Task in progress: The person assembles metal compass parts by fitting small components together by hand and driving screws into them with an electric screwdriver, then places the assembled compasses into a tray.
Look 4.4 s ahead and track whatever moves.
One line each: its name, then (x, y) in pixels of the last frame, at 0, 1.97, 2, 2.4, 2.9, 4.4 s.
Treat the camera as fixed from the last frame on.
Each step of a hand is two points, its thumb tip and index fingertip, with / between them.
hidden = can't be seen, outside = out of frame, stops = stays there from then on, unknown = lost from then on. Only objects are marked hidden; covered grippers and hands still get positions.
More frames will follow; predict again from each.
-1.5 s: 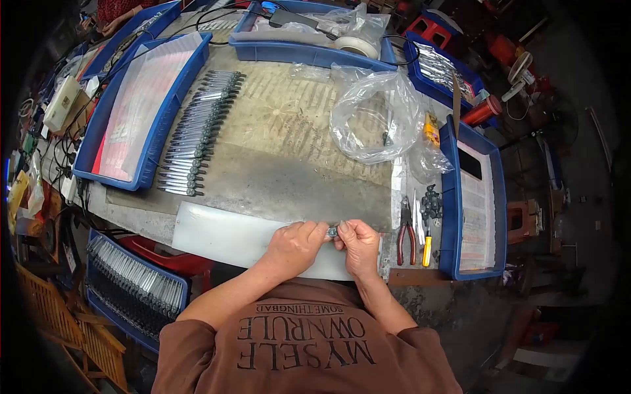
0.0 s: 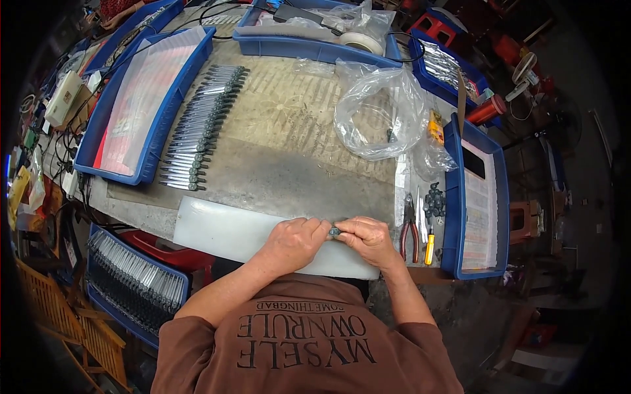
metal compass with dark head: (334, 231) (320, 214) stops
left hand: (326, 236)/(322, 228) (310, 220)/(305, 219) stops
right hand: (339, 234)/(339, 225) (337, 208)/(339, 209) (334, 211)/(336, 210) (332, 211)/(333, 210) (329, 211)/(330, 211) (339, 159)/(344, 162)

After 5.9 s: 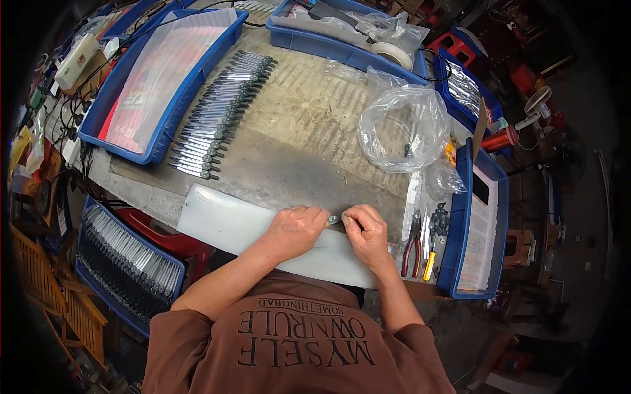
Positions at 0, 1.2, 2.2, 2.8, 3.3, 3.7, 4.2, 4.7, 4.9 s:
right hand: (348, 219)/(347, 216) (341, 221)/(343, 218) (342, 223)/(345, 221) (341, 222)/(343, 220) (342, 225)/(342, 221) (342, 223)/(344, 220) (341, 222)/(346, 217) (335, 217)/(335, 214) (334, 216)/(336, 215)

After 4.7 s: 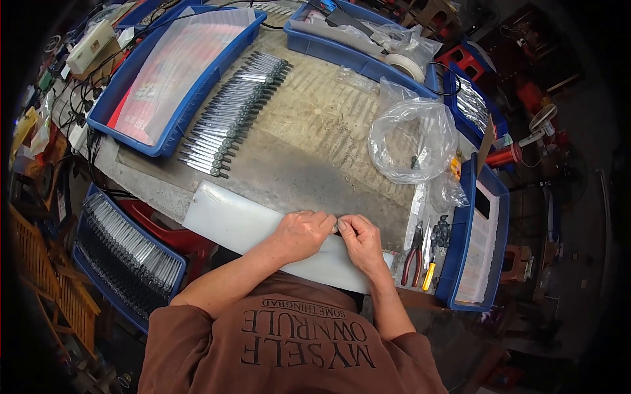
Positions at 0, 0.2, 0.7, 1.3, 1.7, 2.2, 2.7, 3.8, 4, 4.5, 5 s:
metal compass with dark head: (335, 227) (335, 227) (325, 202) (308, 176) (309, 176) (309, 177) (309, 178) (302, 176) (298, 174) (297, 173) (291, 169)
left hand: (328, 229)/(326, 224) (331, 229)/(329, 222) (317, 208)/(318, 198) (302, 181)/(301, 174) unknown
right hand: (341, 222)/(341, 220) (341, 221)/(342, 221) (351, 216)/(345, 213) (362, 174)/(362, 171) (352, 178)/(356, 175) (351, 186)/(355, 183) (369, 192)/(374, 188) (360, 233)/(363, 232) (351, 234)/(355, 233) (350, 231)/(351, 230) (343, 230)/(346, 229)

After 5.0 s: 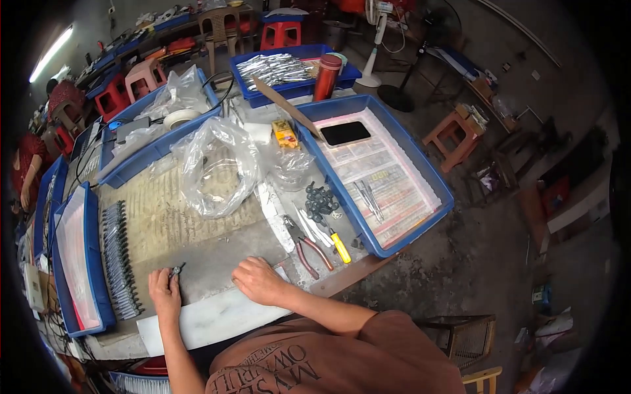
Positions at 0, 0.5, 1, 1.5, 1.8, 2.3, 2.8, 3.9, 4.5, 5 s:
metal compass with dark head: (175, 271) (180, 271) (181, 270) (189, 267) (190, 264) (170, 282) stops
left hand: (173, 279)/(170, 273) (180, 277)/(175, 272) (182, 276)/(176, 271) (189, 271)/(182, 266) (191, 269)/(183, 263) (113, 279)/(102, 270) (99, 292)/(93, 281) (78, 322)/(69, 316) (83, 346)/(79, 345) (87, 333)/(81, 328)
right hand: (237, 281)/(238, 278) (245, 280)/(247, 279) (247, 278)/(249, 276) (256, 272)/(257, 271) (258, 269)/(260, 268) (260, 269)/(261, 269) (257, 275)/(257, 273) (259, 270)/(260, 269) (257, 269)/(257, 264) (263, 263)/(266, 262)

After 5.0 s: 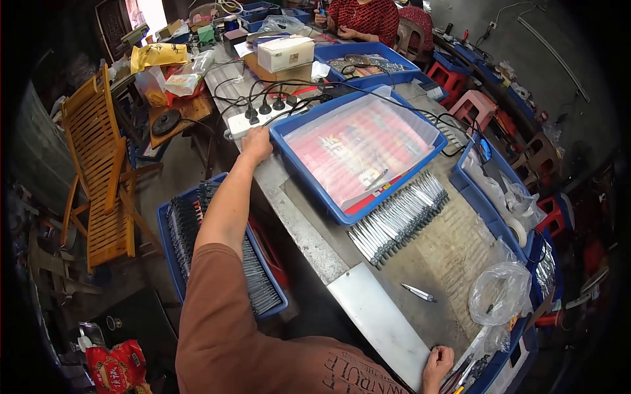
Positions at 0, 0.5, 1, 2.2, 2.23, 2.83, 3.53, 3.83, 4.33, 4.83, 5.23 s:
blue electric screwdriver: hidden (267, 119) (266, 164) outside outside (493, 376) (488, 359) stops
left hand: (267, 142)/(267, 131) (250, 143)/(245, 133) (244, 208)/(247, 186) outside outside (431, 291)/(444, 281) (427, 280)/(436, 262) (422, 287)/(432, 270) (427, 306)/(438, 283) (411, 291)/(416, 284) (412, 294)/(417, 287)
right hand: (436, 351)/(437, 353) (436, 351)/(437, 352) (433, 350)/(435, 351) outside outside (506, 373)/(510, 365) (494, 354)/(498, 347) stops

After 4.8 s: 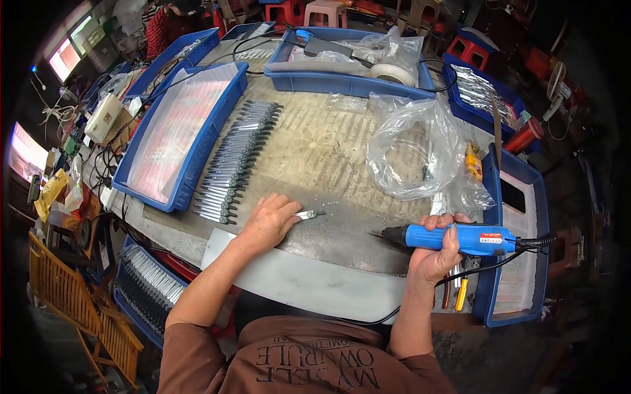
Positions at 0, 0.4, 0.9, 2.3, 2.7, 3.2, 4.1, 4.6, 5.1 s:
metal compass with dark head: (305, 215) (307, 214) (302, 198) (319, 213) (324, 211) (315, 208) stops
blue electric screwdriver: (454, 238) (453, 239) (453, 239) (452, 238) (452, 238) (452, 237) (450, 236) (449, 236) (439, 234)
left hand: (297, 219)/(298, 209) (305, 221)/(305, 211) (294, 204)/(295, 197) (306, 217)/(308, 211) (310, 215)/(311, 211) (305, 215)/(307, 210) (308, 216)/(307, 208) stops

